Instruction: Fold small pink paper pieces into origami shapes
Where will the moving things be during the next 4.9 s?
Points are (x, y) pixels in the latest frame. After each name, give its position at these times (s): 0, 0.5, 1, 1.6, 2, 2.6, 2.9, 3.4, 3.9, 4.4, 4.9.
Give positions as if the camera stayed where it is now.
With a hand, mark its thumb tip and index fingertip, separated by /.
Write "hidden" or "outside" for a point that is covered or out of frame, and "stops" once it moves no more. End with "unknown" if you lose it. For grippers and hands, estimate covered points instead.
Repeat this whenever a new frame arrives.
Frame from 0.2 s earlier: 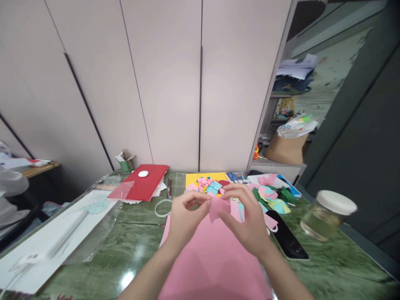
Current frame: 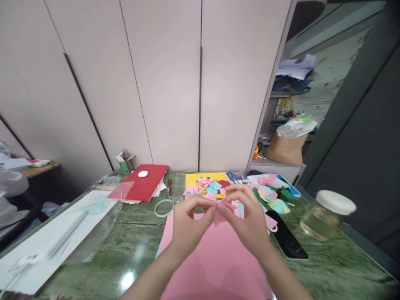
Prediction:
left hand: (213, 207)/(216, 207) (217, 208)/(225, 208) (219, 210)/(223, 207) (217, 215)/(223, 201) (215, 216)/(221, 200) (214, 218)/(223, 198) (219, 210)/(220, 201) (216, 207)/(217, 199) (217, 207)/(218, 203) (219, 208)/(218, 198) (222, 216)/(222, 213)
right hand: (220, 204)/(224, 206) (226, 200)/(230, 212) (231, 196)/(236, 210) (233, 196)/(234, 206) (233, 213)/(229, 210) (226, 207)/(230, 212) (224, 205)/(227, 209) (218, 204)/(217, 206) (219, 203)/(219, 210) (222, 204)/(219, 211) (226, 211)/(222, 218)

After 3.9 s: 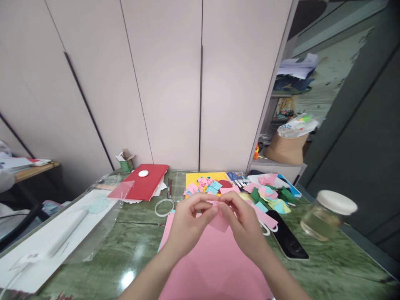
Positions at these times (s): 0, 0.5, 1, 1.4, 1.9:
left hand: (218, 207)/(219, 202) (220, 208)/(219, 198) (223, 215)/(223, 213) (221, 212)/(223, 213) (215, 200)/(214, 208)
right hand: (220, 203)/(220, 210) (223, 204)/(220, 211) (227, 211)/(223, 218) (225, 207)/(222, 215) (218, 201)/(221, 212)

